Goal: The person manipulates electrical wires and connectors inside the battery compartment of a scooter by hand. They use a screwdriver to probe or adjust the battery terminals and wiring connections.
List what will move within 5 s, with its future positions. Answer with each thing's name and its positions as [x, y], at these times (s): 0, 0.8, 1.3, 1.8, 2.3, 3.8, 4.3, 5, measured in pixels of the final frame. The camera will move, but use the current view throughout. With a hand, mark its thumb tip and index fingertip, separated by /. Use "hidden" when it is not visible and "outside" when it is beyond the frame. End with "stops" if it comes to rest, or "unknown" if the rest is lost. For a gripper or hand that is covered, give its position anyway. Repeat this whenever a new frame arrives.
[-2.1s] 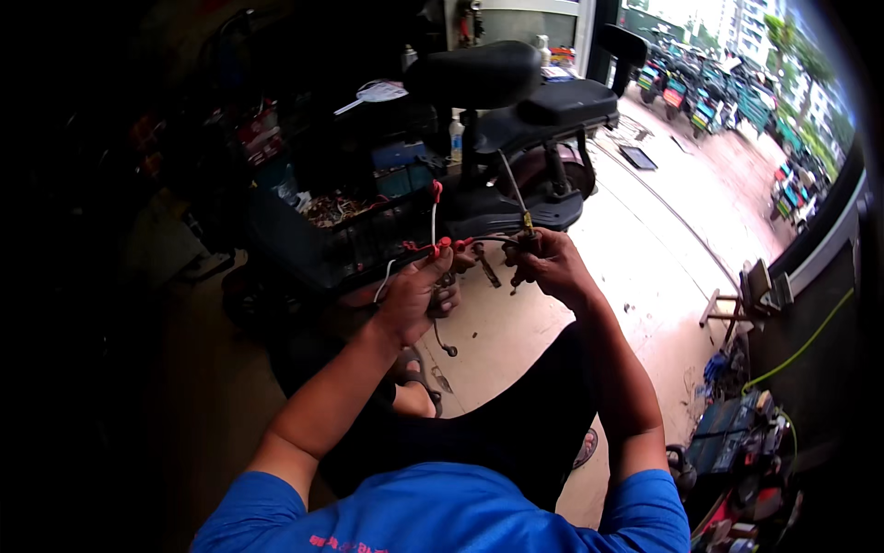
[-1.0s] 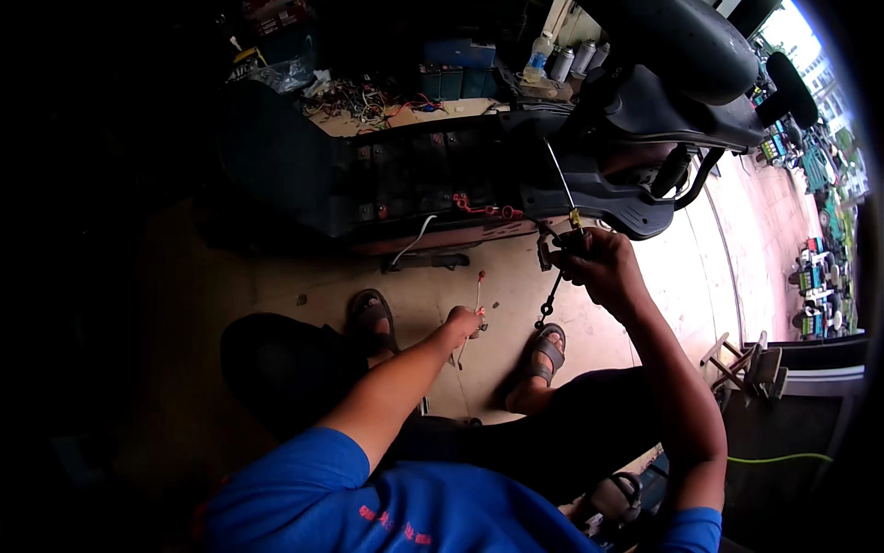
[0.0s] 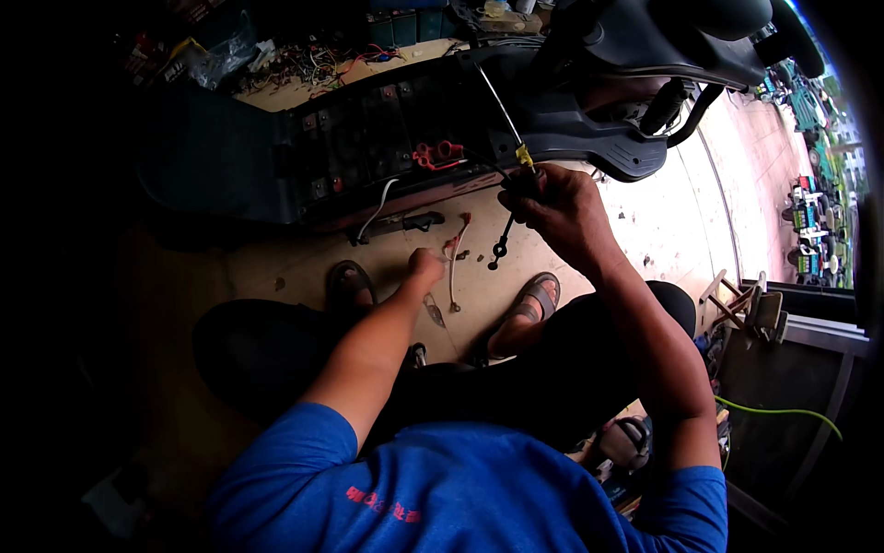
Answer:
screwdriver with red-black handle and yellow tape: [524, 156] [520, 138] [489, 125] [528, 131] [494, 164] [433, 274] [469, 174] [424, 166]
black jumper wire with red cap: [506, 194] [495, 178] [449, 169] [450, 181] [389, 205] [317, 213] [397, 218] [347, 193]
left hand: [441, 267]/[444, 259] [443, 254]/[441, 252] [402, 164]/[421, 145] [343, 156]/[380, 148] [289, 155]/[330, 155] [312, 180]/[329, 172] [405, 192]/[415, 186] [321, 139]/[335, 147]
right hand: [508, 194]/[532, 207] [490, 173]/[503, 187] [452, 157]/[461, 174] [490, 143]/[486, 146] [470, 181]/[463, 175] [460, 294]/[464, 296] [427, 202]/[428, 195] [449, 217]/[451, 163]

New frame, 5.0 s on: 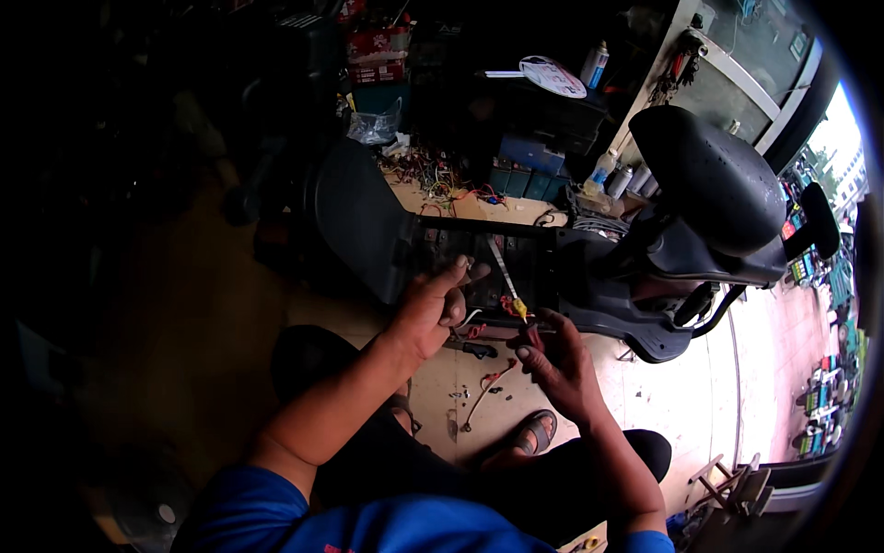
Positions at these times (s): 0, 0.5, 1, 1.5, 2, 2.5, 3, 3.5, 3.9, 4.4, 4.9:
screwdriver with red-black handle and yellow tape: [519, 308] [519, 314] [523, 314] [534, 291] [583, 297] [572, 319] [556, 308] [546, 305] [536, 299] [517, 276] [517, 267]
black jumper wire with red cap: [463, 304] [450, 319] [445, 315] [451, 307] [460, 268] stops
left hand: [462, 261]/[467, 270] [445, 247]/[454, 261] [451, 250]/[455, 256] [459, 243]/[466, 247] [478, 273]/[477, 265] [492, 306]/[500, 291] [502, 298]/[506, 289] [506, 297]/[508, 291] [507, 295]/[511, 288] [507, 294]/[510, 287] [510, 292]/[515, 279]
right hand: [524, 347]/[535, 312] [537, 346]/[544, 329] [544, 345]/[554, 328] [597, 314]/[597, 303] [634, 307]/[639, 301] [609, 322]/[618, 321] [588, 312]/[599, 309] [577, 313]/[586, 307] [542, 309]/[551, 296] [524, 266]/[521, 240] [531, 258]/[532, 209]

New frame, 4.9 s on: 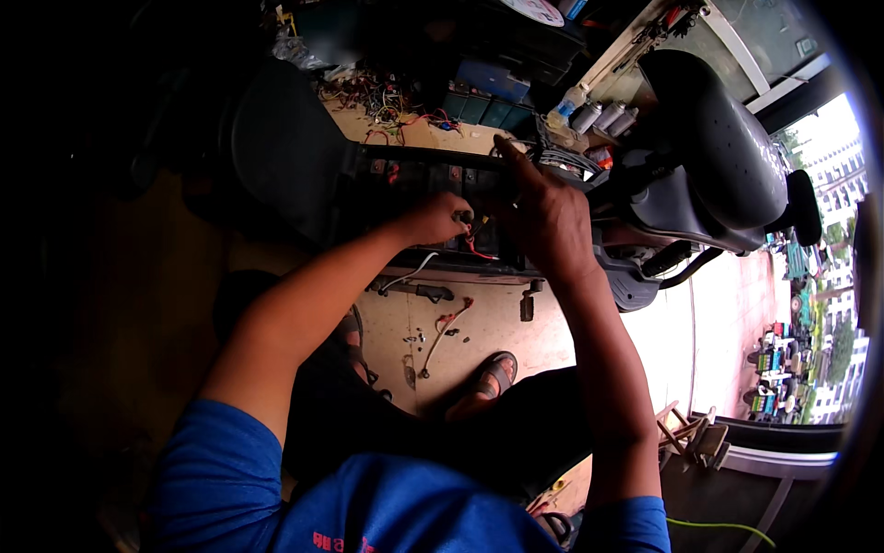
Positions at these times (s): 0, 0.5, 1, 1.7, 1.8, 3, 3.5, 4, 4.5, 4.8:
left hand: [469, 231]/[474, 216] [462, 204]/[461, 191] [478, 225]/[472, 210] [480, 225]/[479, 218] [471, 224]/[468, 218] [482, 225]/[483, 219] [470, 238]/[464, 230] [476, 235]/[470, 226] [484, 230]/[472, 226] [483, 231]/[476, 218]
right hand: [501, 199]/[506, 142] [496, 209]/[514, 195] [492, 192]/[505, 168] [499, 189]/[501, 165] [490, 189]/[495, 164] [493, 195]/[498, 171] [495, 187]/[515, 179] [485, 198]/[505, 187] [493, 197]/[514, 186] [492, 200]/[490, 188]

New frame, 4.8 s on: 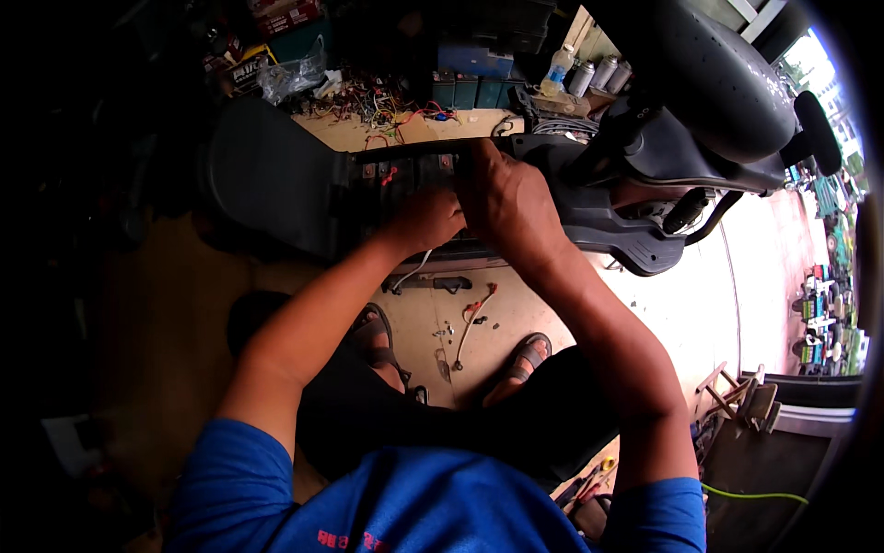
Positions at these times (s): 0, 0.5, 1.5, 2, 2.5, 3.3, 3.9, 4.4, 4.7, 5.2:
screwdriver with red-black handle and yellow tape: [464, 188] [466, 185] [544, 208] [551, 215] [513, 130] [503, 185] [482, 180] [499, 179] [439, 237] [496, 152]
black jumper wire with red cap: [399, 198] [409, 189] [389, 201] [394, 202] [398, 188] [404, 215] [448, 188] [452, 195] [427, 230] [422, 243]
left hand: [481, 214]/[472, 202] [466, 211]/[453, 204] [465, 225]/[465, 225] [461, 230]/[464, 226] [439, 201]/[446, 174] [348, 141]/[353, 110] [390, 135]/[394, 104] [383, 156]/[392, 125] [352, 177]/[348, 163] [372, 190]/[376, 184]
right hand: [471, 181]/[468, 170] [465, 175]/[471, 161] [555, 170]/[576, 140] [561, 183]/[578, 151] [577, 187]/[567, 178] [479, 218]/[478, 217] [445, 231]/[436, 221] [463, 223]/[484, 234] [460, 237]/[460, 237] [499, 196]/[513, 195]

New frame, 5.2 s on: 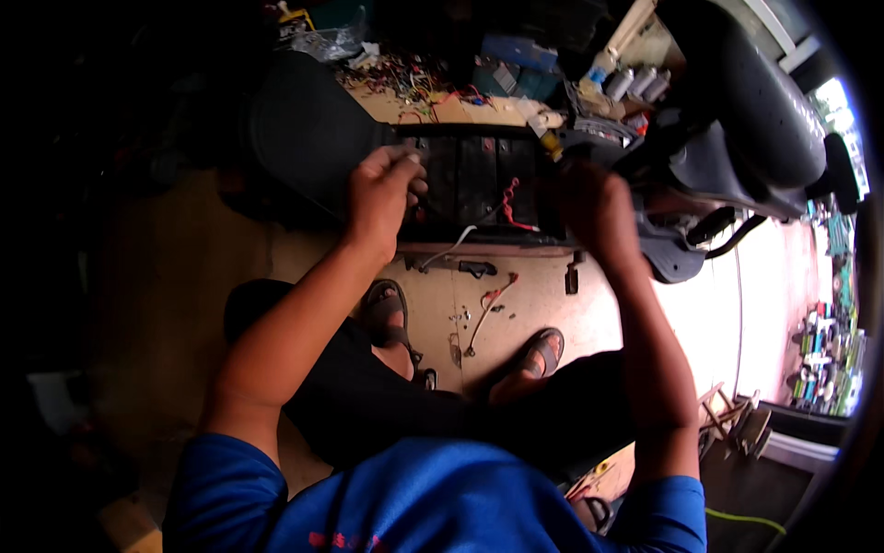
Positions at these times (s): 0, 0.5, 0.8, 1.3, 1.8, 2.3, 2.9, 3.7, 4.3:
screwdriver with red-black handle and yellow tape: [550, 142] [585, 161] [619, 180] [622, 177] [598, 158] [581, 184] [545, 178] [549, 193] [542, 192]
left hand: [419, 163]/[422, 158] [448, 312]/[452, 308] [458, 313]/[463, 313] [455, 317]/[457, 317] [524, 363]/[524, 366] [531, 256]/[541, 253] [434, 131]/[449, 133] [443, 128]/[459, 134] [454, 126]/[466, 132]
right hand: [548, 185]/[560, 187] [584, 224]/[599, 192] [616, 243]/[633, 201] [616, 235]/[633, 197] [592, 212]/[606, 188] [587, 227]/[596, 196] [583, 253]/[592, 210] [596, 248]/[599, 215] [597, 234]/[589, 216]

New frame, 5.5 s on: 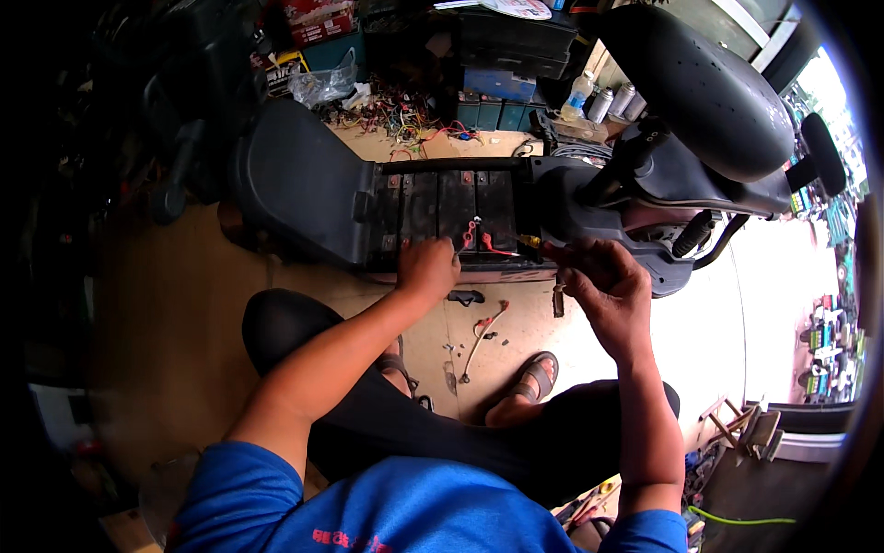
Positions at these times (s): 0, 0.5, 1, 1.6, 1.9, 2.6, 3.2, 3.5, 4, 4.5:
screwdriver with red-black handle and yellow tape: [530, 242] [519, 251] [515, 247] [492, 212] [468, 208] [468, 198] [473, 201] [474, 199] [464, 195] [471, 203]
left hand: [450, 258]/[443, 257] [454, 260]/[446, 259] [455, 261]/[447, 259] [453, 260]/[450, 260] [457, 261]/[450, 258] [473, 238]/[456, 227] [484, 229]/[477, 229] [479, 228]/[475, 230] [475, 220]/[468, 221] [464, 245]/[458, 241]
right hand: [571, 271]/[574, 251] [540, 270]/[546, 256] [532, 261]/[539, 249] [499, 200]/[504, 180] [475, 198]/[475, 172] [462, 189]/[460, 146] [481, 195]/[474, 156] [476, 189]/[473, 152] [460, 190]/[458, 154] [470, 188]/[461, 151]

